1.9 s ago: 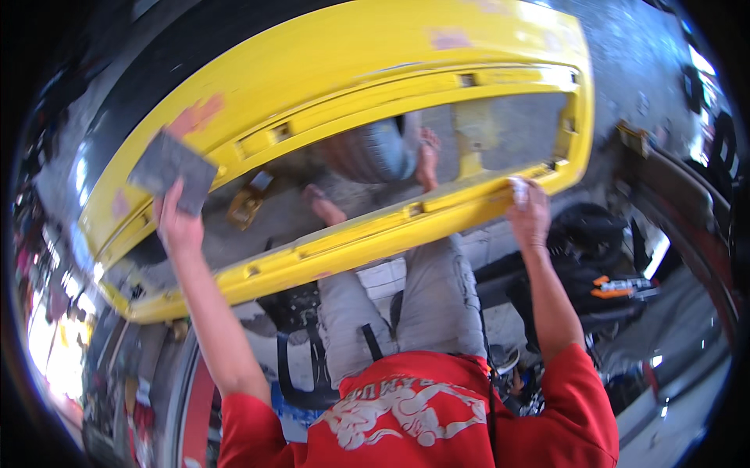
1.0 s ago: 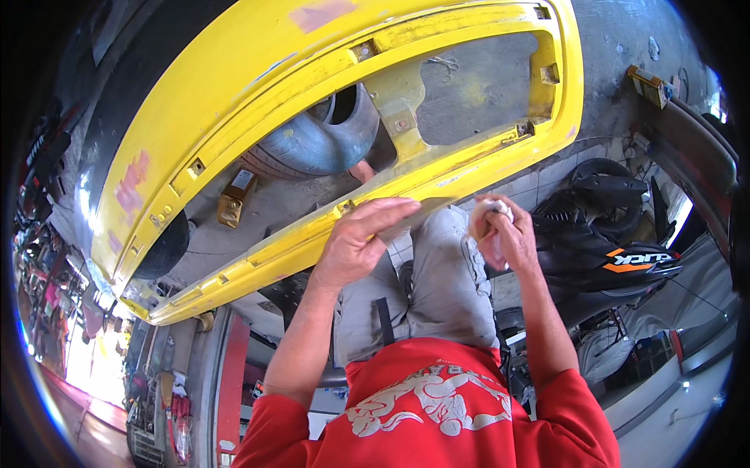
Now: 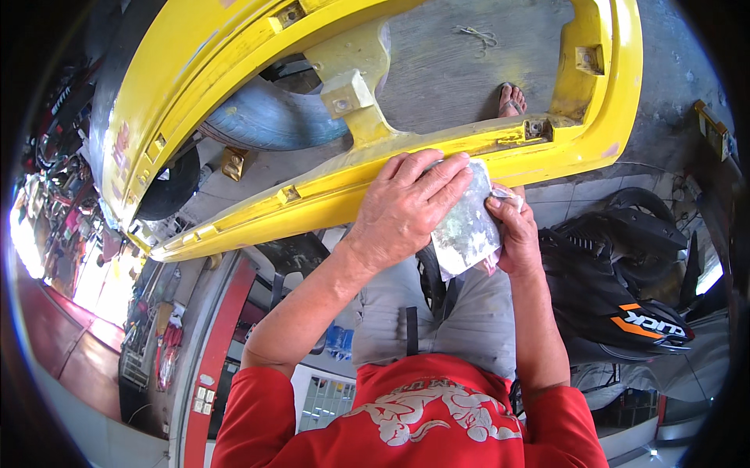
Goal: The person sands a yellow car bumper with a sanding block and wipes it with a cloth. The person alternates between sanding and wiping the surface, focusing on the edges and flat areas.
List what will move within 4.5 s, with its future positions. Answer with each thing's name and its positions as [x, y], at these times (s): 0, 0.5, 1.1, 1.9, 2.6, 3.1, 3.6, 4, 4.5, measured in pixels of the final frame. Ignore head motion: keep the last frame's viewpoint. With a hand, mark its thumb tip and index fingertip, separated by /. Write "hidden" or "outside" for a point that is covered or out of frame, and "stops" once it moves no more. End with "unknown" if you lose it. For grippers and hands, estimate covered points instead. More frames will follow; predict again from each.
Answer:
flat gray metal scraper plate: [465, 222] [484, 218] [502, 216] [534, 210] [474, 228] [461, 224] [497, 218] [521, 210] [531, 210]
stained pinkish-white cloth: [506, 199] [522, 196] [536, 193] [563, 188] [568, 206] [501, 198] [531, 190] [550, 184] [561, 181]
left hand: [441, 203]/[466, 173] [463, 200]/[485, 167] [483, 192]/[504, 163] [523, 180]/[540, 155] [451, 207]/[473, 173] [445, 208]/[463, 174] [485, 202]/[500, 165] [506, 192]/[523, 162] [519, 192]/[533, 159]
right hand: [492, 200]/[480, 179] [506, 195]/[492, 172] [522, 194]/[507, 170] [555, 187]/[538, 164] [566, 192]/[560, 176] [486, 195]/[476, 180] [515, 184]/[508, 167] [533, 180]/[525, 165] [543, 178]/[533, 164]

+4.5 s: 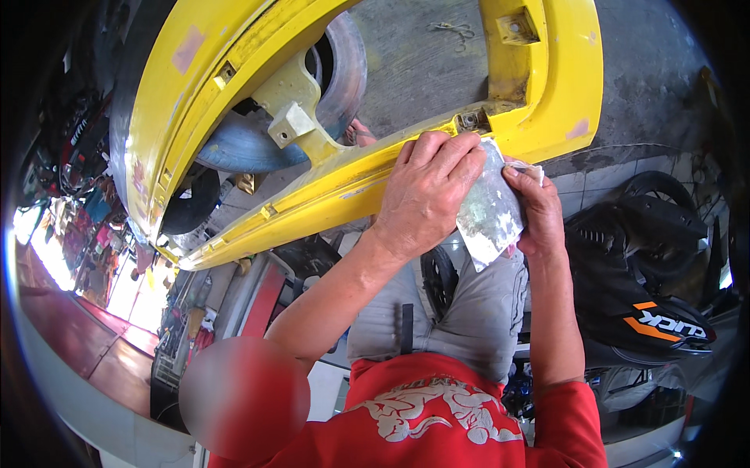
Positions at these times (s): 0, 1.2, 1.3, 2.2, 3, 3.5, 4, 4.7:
flat gray metal scraper plate: [487, 208] [526, 191] [516, 197] [317, 238] [294, 269] [302, 260] [324, 260] [332, 257]
stained pinkish-white cloth: [527, 173] [564, 161] [556, 165] [512, 151] [556, 123] [548, 197] [545, 185] [586, 179]
left hand: [467, 191]/[476, 154] [499, 174]/[510, 141] [494, 179]/[504, 145] [340, 224]/[339, 205] [301, 260]/[303, 248] [309, 255]/[310, 245] [329, 255]/[329, 245] [334, 255]/[336, 242]
right hand: [503, 172]/[495, 158] [541, 154]/[533, 148] [534, 158]/[527, 152] [486, 171]/[479, 146] [536, 115]/[558, 114] [512, 132]/[532, 130] [517, 131]/[530, 137] [557, 122]/[567, 126]

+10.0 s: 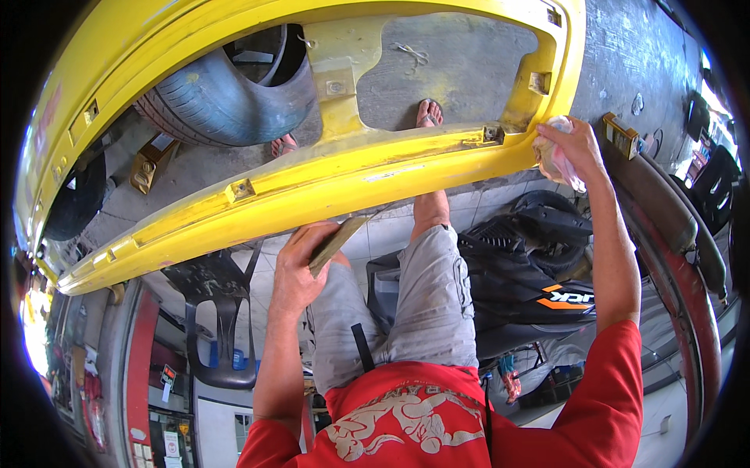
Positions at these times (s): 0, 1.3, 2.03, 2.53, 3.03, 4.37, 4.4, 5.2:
flat gray metal scraper plate: [336, 243] [346, 236] [457, 236] [343, 244] [258, 320] [361, 296] [360, 294] [187, 203]
stained pinkish-white cloth: [555, 154] [524, 162] [524, 156] [536, 166] [548, 149] [537, 113] [535, 113] [535, 129]
black plastic chair: [214, 300] [214, 300] [214, 300] [214, 300] [222, 293] [321, 242] stops
left hand: [334, 242]/[335, 227] [349, 251]/[342, 244] [460, 251]/[449, 240] [352, 261]/[344, 256] [267, 327]/[263, 329] [384, 307]/[373, 298] [382, 306]/[369, 296] [200, 218]/[198, 202]
right hand: [539, 128]/[543, 126] [514, 156]/[526, 131] [517, 142]/[523, 138] [534, 118]/[531, 117] [528, 118]/[541, 102] [536, 110]/[525, 83] [535, 111]/[525, 84] [539, 127]/[542, 110]

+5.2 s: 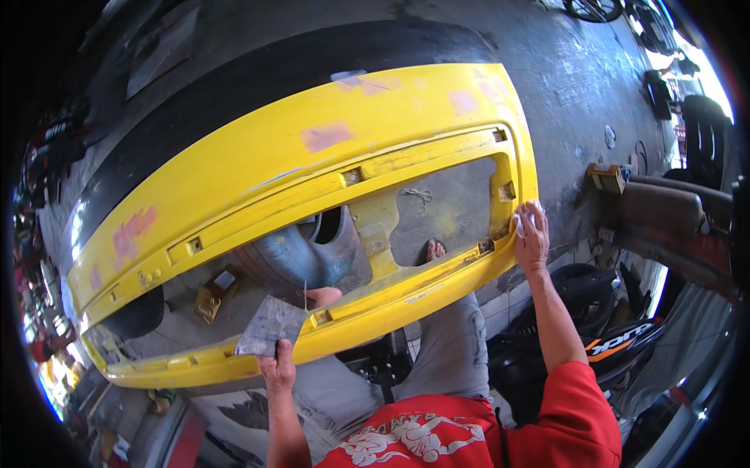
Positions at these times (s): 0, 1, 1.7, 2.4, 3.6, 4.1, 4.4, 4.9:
flat gray metal scraper plate: [271, 328] [285, 300] [373, 305] [513, 264] [528, 248] [526, 249] [527, 241] [525, 257]
stained pinkish-white cloth: [519, 225] [524, 262] [521, 250] [532, 223] [532, 217] stops
left hand: [283, 339]/[278, 328] [300, 322]/[296, 305] [373, 316]/[379, 298] [493, 256]/[512, 240] [506, 245]/[520, 226] [507, 241]/[519, 224] [505, 240]/[518, 221] [499, 256]/[517, 235]
right hand: [522, 222]/[520, 208] [537, 242]/[539, 235] [547, 223]/[550, 216] [545, 221]/[543, 213] stops

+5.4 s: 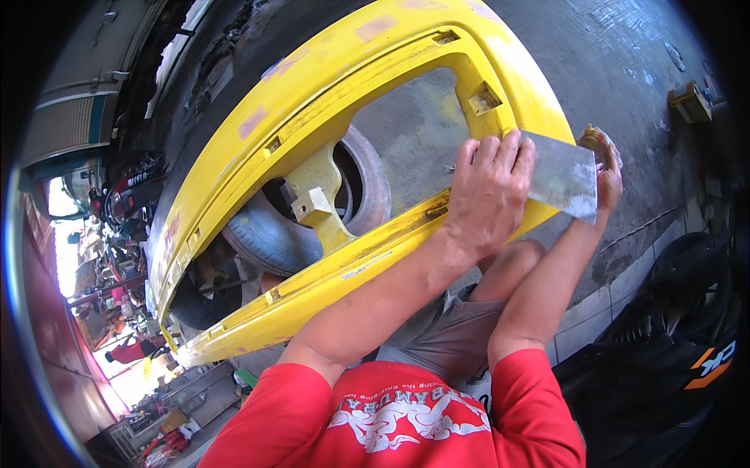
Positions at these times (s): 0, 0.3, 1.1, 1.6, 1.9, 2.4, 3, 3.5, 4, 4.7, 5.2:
flat gray metal scraper plate: [558, 175] [539, 81] [286, 133] [246, 276] [249, 295] [259, 301] [262, 309] stops
stained pinkish-white cloth: [594, 149] [594, 157] [392, 230] [530, 165] [546, 141] [519, 58] [563, 123] [547, 90] [553, 100] [567, 127] [559, 115]
left hand: [514, 173]/[525, 138] [499, 81]/[502, 69] [311, 147]/[322, 147] [256, 295]/[262, 288] [258, 307]/[261, 305] [265, 309]/[264, 305] [268, 314]/[268, 308] stops
right hand: [610, 146]/[601, 135] [613, 147]/[605, 134] [407, 190]/[405, 164] [530, 172]/[542, 138] [529, 143]/[560, 112] [496, 31]/[517, 32] [541, 76]/[561, 82] [517, 49]/[532, 46] [524, 55]/[535, 61] [539, 75]/[549, 82] [533, 70]/[545, 76]

